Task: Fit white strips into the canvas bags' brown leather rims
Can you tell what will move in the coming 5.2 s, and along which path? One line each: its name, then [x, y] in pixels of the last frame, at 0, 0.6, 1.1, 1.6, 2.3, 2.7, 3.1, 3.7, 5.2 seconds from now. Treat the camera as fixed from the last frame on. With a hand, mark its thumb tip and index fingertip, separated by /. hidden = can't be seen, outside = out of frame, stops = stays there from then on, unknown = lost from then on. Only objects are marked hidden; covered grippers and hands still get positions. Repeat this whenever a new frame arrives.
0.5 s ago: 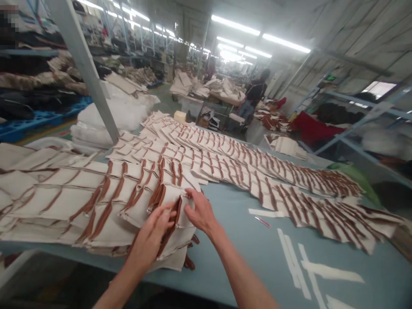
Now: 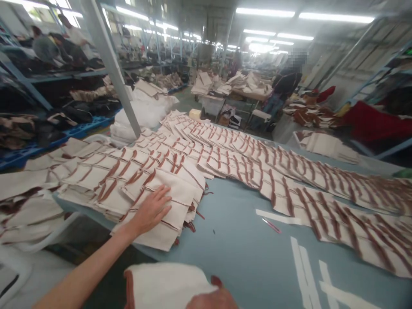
canvas bag with brown leather rim: [169, 288] outside outside outside outside outside outside outside outside
left hand: [173, 205]/[174, 201] [243, 227]/[242, 231] [286, 291]/[292, 295] outside outside outside outside outside outside
right hand: [190, 302]/outside [339, 299]/[324, 301] outside outside outside outside outside outside outside

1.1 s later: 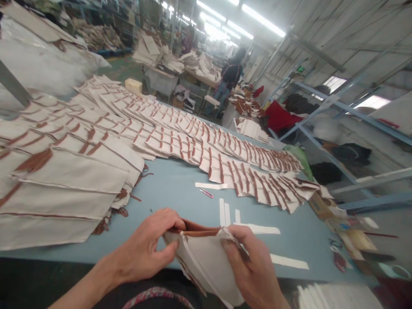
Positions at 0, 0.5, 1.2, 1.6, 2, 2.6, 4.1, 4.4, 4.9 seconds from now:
canvas bag with brown leather rim: [205, 262] [150, 269] [153, 284] [154, 296] [146, 294] outside [166, 284] [168, 292] [159, 281]
left hand: [179, 239]/[184, 241] [153, 267]/[156, 281] [154, 275]/[148, 302] [150, 280]/[146, 300] [148, 298]/outside [160, 286]/outside [160, 257]/[149, 265] [158, 258]/[146, 271] [155, 264]/[151, 266]
right hand: [221, 236]/[215, 238] [167, 277]/[166, 275] [153, 276]/[163, 282] [153, 278]/[156, 286] [150, 304]/[154, 306] [161, 308]/[163, 292] [169, 272]/[167, 281] [168, 271]/[165, 285] [167, 266]/[166, 281]

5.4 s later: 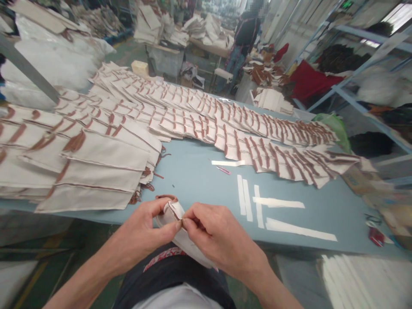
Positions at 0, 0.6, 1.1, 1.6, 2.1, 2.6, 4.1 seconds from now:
canvas bag with brown leather rim: [183, 238] [187, 262] [184, 250] [191, 263] [195, 271] [179, 244] [192, 251]
left hand: [177, 222]/[176, 225] [183, 237]/[174, 243] [179, 237]/[178, 245] [182, 236]/[175, 250] [185, 237]/[173, 251] [185, 231]/[177, 254] [186, 225]/[180, 246]
right hand: [188, 221]/[190, 233] [183, 237]/[188, 244] [190, 231]/[189, 240] [183, 237]/[189, 244] [179, 243]/[188, 249] [190, 231]/[190, 243] [186, 230]/[189, 235]

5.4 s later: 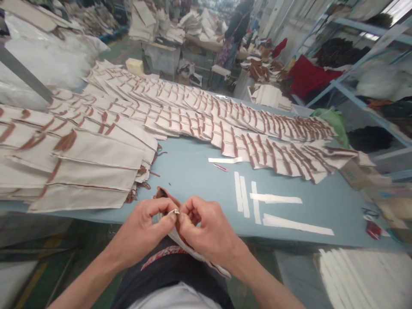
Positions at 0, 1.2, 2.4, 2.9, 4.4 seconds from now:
canvas bag with brown leather rim: [180, 236] [183, 240] [187, 274] [185, 275] [181, 260]
left hand: [174, 216]/[172, 231] [177, 219]/[178, 231] [168, 231]/[165, 256] [168, 240]/[167, 266] [167, 229]/[149, 253]
right hand: [181, 217]/[182, 224] [186, 217]/[187, 225] [175, 234]/[170, 238] [177, 231]/[176, 239] [172, 225]/[173, 230]

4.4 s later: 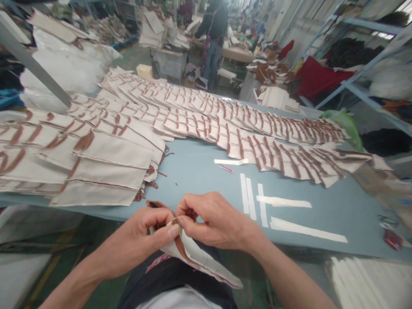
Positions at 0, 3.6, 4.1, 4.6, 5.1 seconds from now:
canvas bag with brown leather rim: [192, 253] hidden hidden [166, 203] [166, 214]
white strip: [230, 161] [231, 155] [217, 173] [180, 189] [174, 196]
right hand: [182, 220]/[184, 225] [235, 144]/[235, 145] [219, 170]/[224, 171] [184, 196]/[187, 192] [173, 192]/[179, 194]

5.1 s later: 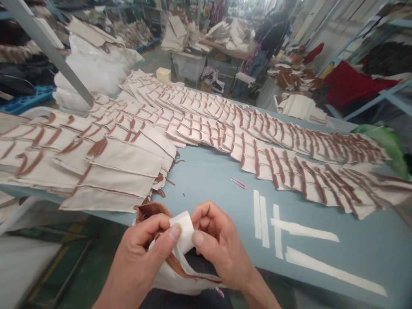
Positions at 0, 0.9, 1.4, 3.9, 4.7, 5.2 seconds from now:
canvas bag with brown leather rim: [173, 262] [205, 258] [210, 258] [183, 233] [183, 253] [184, 268]
white strip: [183, 232] [210, 234] [213, 226] [187, 227] [195, 215] [199, 238]
left hand: [183, 228]/[176, 251] [203, 219]/[199, 240] [208, 225]/[198, 248] [182, 224]/[183, 233] unknown
right hand: [184, 236]/[190, 231] [211, 220]/[212, 231] [211, 216]/[209, 216] [204, 205]/[180, 238] [206, 194]/[196, 214] [202, 228]/[201, 242]

